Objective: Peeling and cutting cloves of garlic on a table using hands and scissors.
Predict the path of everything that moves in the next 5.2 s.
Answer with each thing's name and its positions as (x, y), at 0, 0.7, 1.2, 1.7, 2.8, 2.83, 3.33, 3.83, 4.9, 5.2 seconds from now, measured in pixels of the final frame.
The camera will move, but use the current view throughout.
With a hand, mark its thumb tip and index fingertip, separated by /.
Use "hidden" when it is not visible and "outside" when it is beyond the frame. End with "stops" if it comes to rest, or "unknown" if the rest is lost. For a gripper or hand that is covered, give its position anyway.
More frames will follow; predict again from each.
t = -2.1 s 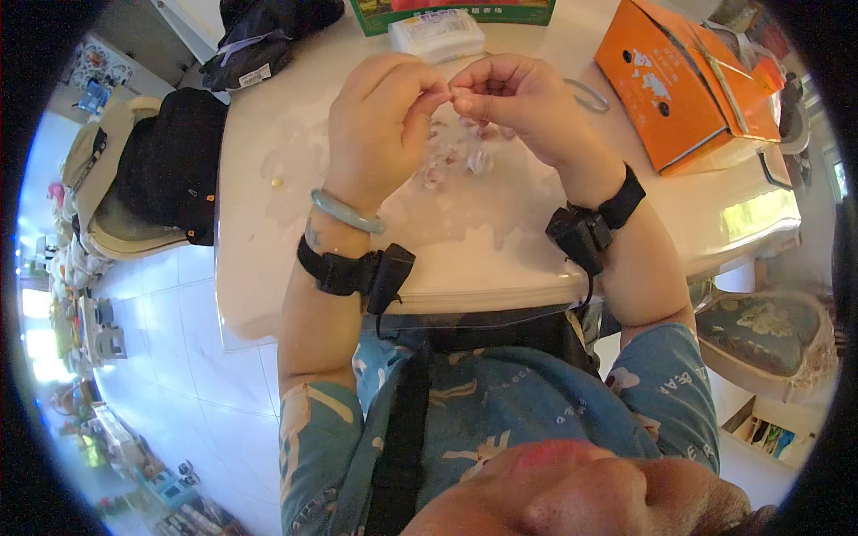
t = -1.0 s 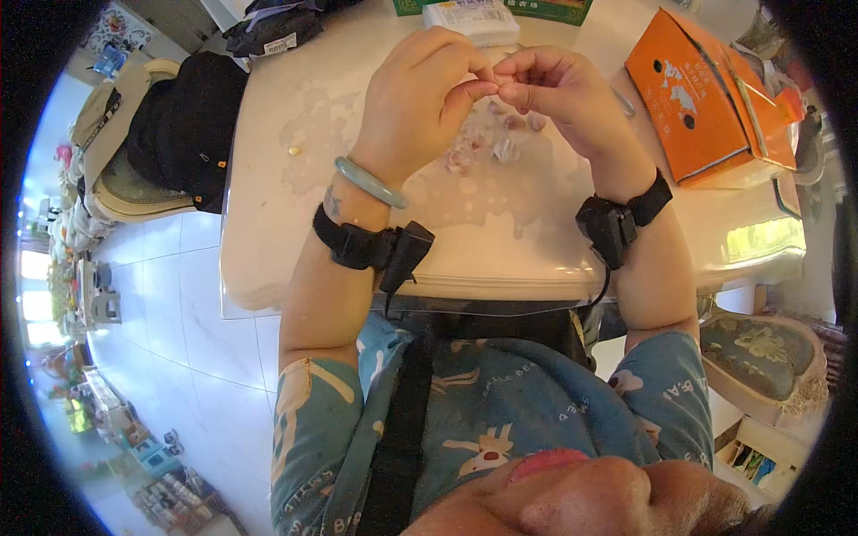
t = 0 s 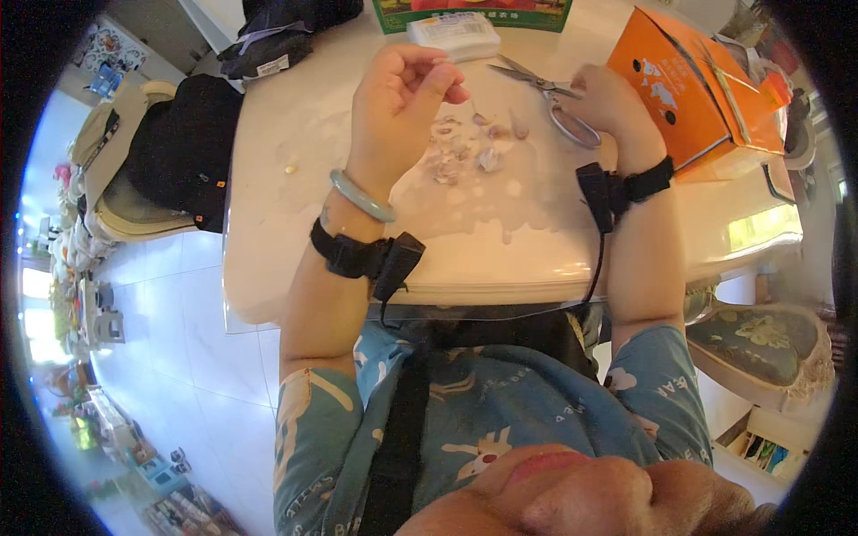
garlic clove: (449, 64) (419, 50) (399, 51) (401, 50) (483, 86) (484, 86) (477, 94) (447, 100) (435, 97) (474, 96)
silver kitchen scissors: (554, 94) (497, 67) (480, 83) (481, 87) hidden hidden (590, 99) stops
left hand: (444, 67)/(449, 60) (416, 54)/(409, 48) (409, 53)/(391, 45) (403, 54)/(389, 48) (475, 88)/(488, 81) (475, 86)/(488, 80) (465, 93)/(468, 81) (443, 98)/(442, 95) (416, 97)/(413, 67) (451, 93)/(455, 66)
right hand: (560, 94)/(578, 75) (481, 119)/(516, 81) (471, 135)/(516, 102) (471, 134)/(509, 113) (483, 100)/(461, 68) (482, 99)/(462, 67) (479, 105)/(469, 84) (452, 120)/(455, 104) (444, 123)/(450, 104) (467, 110)/(469, 99)

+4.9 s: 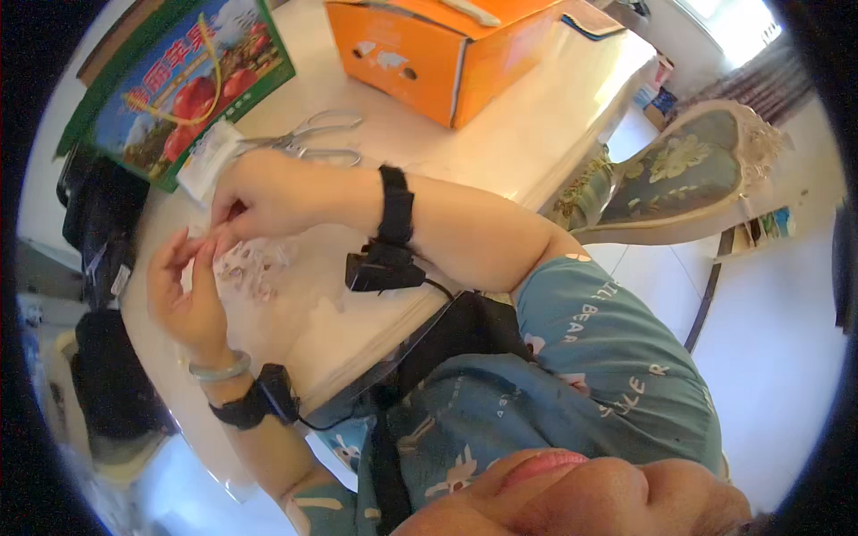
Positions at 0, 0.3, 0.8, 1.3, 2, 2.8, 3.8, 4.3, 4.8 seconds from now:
garlic clove: (213, 234) (231, 214) (224, 186) (226, 200) (178, 212) (171, 240) (167, 247) (166, 248) (165, 256)
silver kitchen scissors: (300, 142) (300, 142) (300, 142) (300, 142) (308, 115) (229, 191) (232, 192) (227, 196) (226, 195)
left hand: (202, 245)/(182, 226) (217, 224)/(200, 205) (226, 220)/(216, 206) (221, 213)/(207, 197) (173, 221)/(192, 200) (166, 253)/(186, 236) (166, 257)/(179, 228) (165, 257)/(186, 249) (160, 263)/(181, 239)
right hand: (230, 251)/(228, 229) (232, 232)/(234, 216) (226, 183)/(226, 189) (226, 196)/(230, 213) (323, 137)/(337, 112) (258, 235)/(246, 160) (271, 243)/(270, 157) (265, 240)/(261, 159) (263, 239)/(269, 150)

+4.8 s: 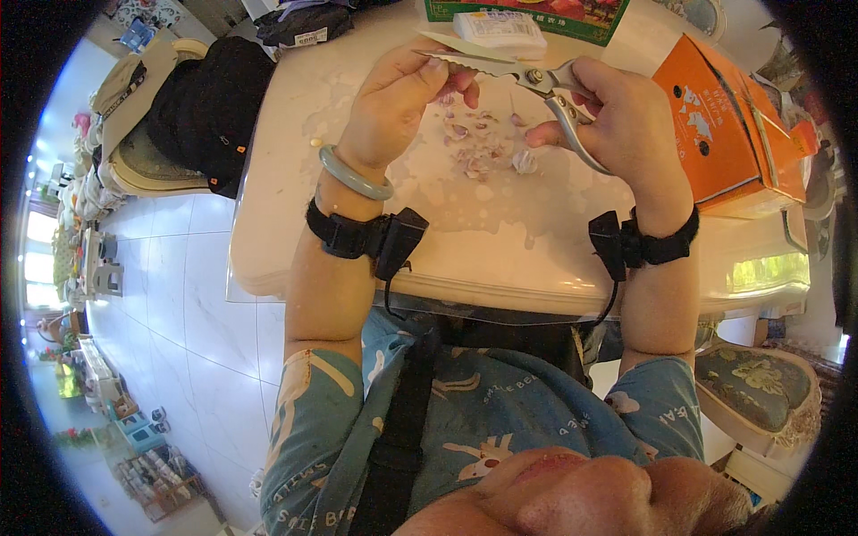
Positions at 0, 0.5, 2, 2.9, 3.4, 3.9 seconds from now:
garlic clove: (444, 59) (449, 57) (518, 87) (521, 91) (538, 76) (520, 89)
silver kitchen scissors: (544, 82) (545, 81) (627, 109) stops
left hand: (434, 58)/(472, 64) (444, 57)/(480, 54) (506, 99)/(500, 80) (501, 85)/(506, 82) (500, 93)/(504, 78) (504, 90)/(516, 56)
right hand: (529, 140)/(592, 91) (532, 132)/(584, 85) (529, 86)/(515, 75) (522, 93)/(511, 84) (550, 73)/(525, 59) (528, 90)/(506, 88)

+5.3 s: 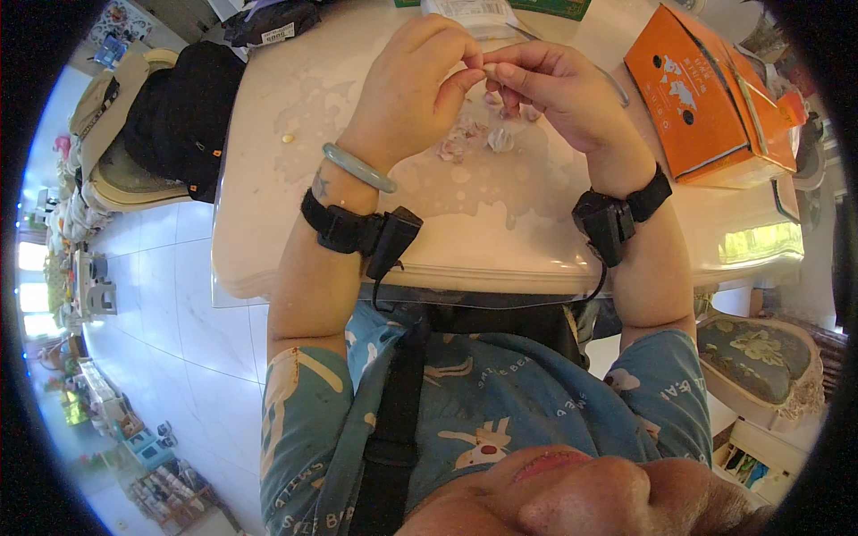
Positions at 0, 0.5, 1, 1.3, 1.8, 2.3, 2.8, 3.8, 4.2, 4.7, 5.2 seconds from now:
garlic clove: (488, 68) (484, 69) (456, 75) (448, 59) (450, 61) (455, 65) (475, 67) (504, 52) (482, 62) (459, 66) (447, 70)
left hand: (474, 67)/(470, 59) (470, 67)/(468, 57) (450, 69)/(450, 58) (444, 59)/(441, 55) (446, 57)/(442, 51) (456, 62)/(450, 56) (468, 72)/(468, 62) (476, 68)/(474, 58) (464, 67)/(468, 58) (449, 68)/(448, 60) (444, 69)/(438, 66)
right hand: (498, 69)/(478, 69) (492, 67)/(474, 66) (463, 75)/(447, 72) (454, 64)/(440, 64) (455, 68)/(445, 69) (457, 67)/(446, 71) (477, 69)/(459, 56) (516, 42)/(495, 42) (494, 56)/(476, 63) (469, 60)/(455, 70) (455, 63)/(445, 70)

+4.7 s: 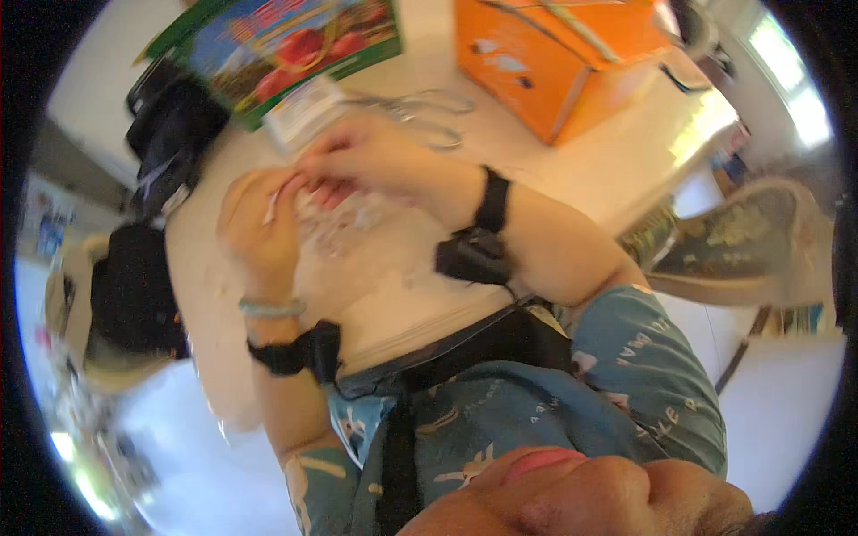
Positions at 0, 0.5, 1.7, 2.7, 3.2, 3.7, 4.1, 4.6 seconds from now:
garlic clove: (300, 170) (296, 176) (301, 162) (293, 176) (290, 176) (287, 181) (283, 182) (267, 183)
left hand: (293, 177)/(287, 172) (292, 177)/(286, 178) (293, 176)/(291, 165) (293, 182)/(288, 178) (287, 177)/(282, 173) (282, 175)/(277, 174) (276, 176)/(276, 176) (258, 183)/(254, 179)
right hand: (305, 161)/(302, 172) (298, 167)/(295, 177) (304, 154)/(302, 151) (292, 169)/(294, 186) (293, 169)/(292, 173) (287, 175)/(285, 183) (294, 166)/(293, 161) (272, 191)/(278, 172)

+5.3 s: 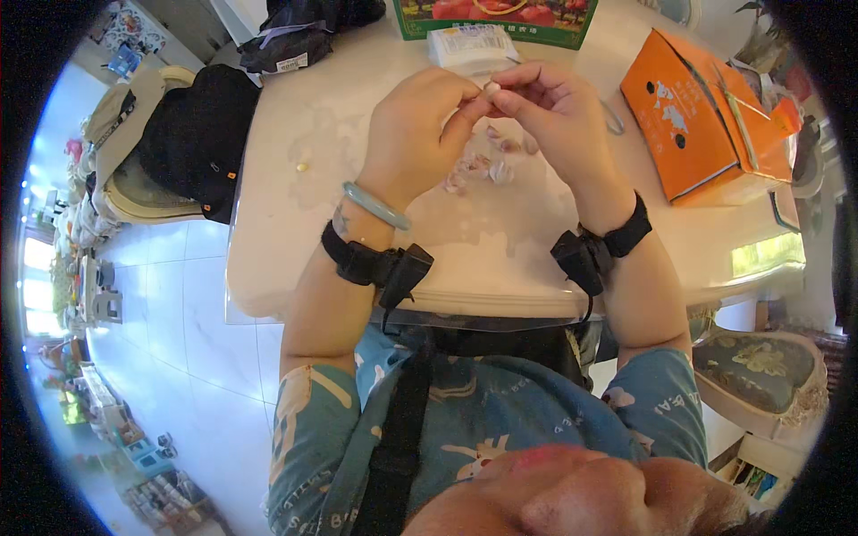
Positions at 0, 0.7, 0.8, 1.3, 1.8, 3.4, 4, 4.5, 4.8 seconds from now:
garlic clove: (491, 91) (493, 91) (493, 93) (493, 93) (509, 76) (486, 105) (483, 99) (492, 92) (490, 96)
left hand: (475, 99)/(477, 93) (485, 100)/(483, 85) (483, 99)/(483, 85) (467, 89)/(471, 88) (445, 76)/(439, 66) (474, 104)/(475, 96) (474, 99)/(474, 94) (478, 97)/(478, 80) (477, 92)/(473, 90)
right hand: (494, 91)/(493, 78) (493, 97)/(497, 81) (491, 98)/(498, 83) (487, 103)/(495, 89) (518, 80)/(518, 70) (490, 108)/(485, 90) (486, 103)/(474, 94) (497, 98)/(482, 88) (498, 93)/(481, 87)

